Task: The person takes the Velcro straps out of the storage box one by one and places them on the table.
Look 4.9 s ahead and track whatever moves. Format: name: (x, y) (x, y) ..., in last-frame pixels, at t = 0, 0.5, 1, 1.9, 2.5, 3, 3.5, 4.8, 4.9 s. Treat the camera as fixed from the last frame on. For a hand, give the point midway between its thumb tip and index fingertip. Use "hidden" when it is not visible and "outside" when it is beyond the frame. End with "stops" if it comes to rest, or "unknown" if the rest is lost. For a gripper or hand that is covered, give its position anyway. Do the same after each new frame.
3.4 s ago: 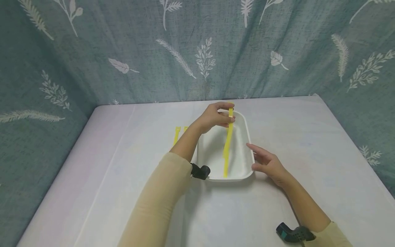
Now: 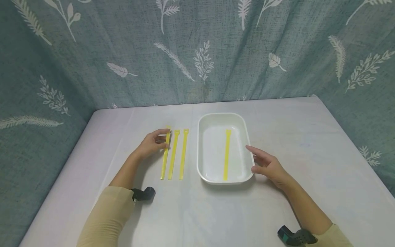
left hand: (166, 138) (166, 139) (164, 135) (185, 117) (207, 112) (221, 120) (226, 133) (223, 136) (223, 135)

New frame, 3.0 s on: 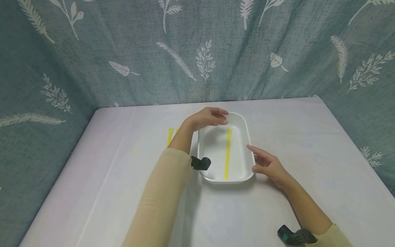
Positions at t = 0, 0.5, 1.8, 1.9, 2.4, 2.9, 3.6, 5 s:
yellow Velcro strap: (228, 154) (228, 154) (229, 151) (229, 150) (228, 146) (230, 143) (230, 134) (196, 136)
left hand: (222, 119) (228, 132) (224, 135) (224, 134) (228, 128) (230, 124) (229, 116) (195, 114)

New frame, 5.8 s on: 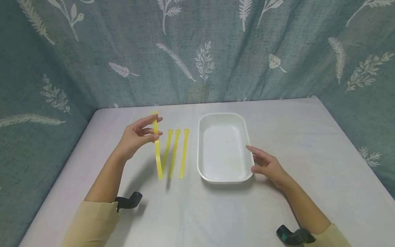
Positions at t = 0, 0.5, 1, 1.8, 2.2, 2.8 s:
yellow Velcro strap: (157, 145) (150, 154) (154, 154) stops
left hand: (155, 126) (149, 135) (155, 137) (157, 139) (158, 140) (155, 137)

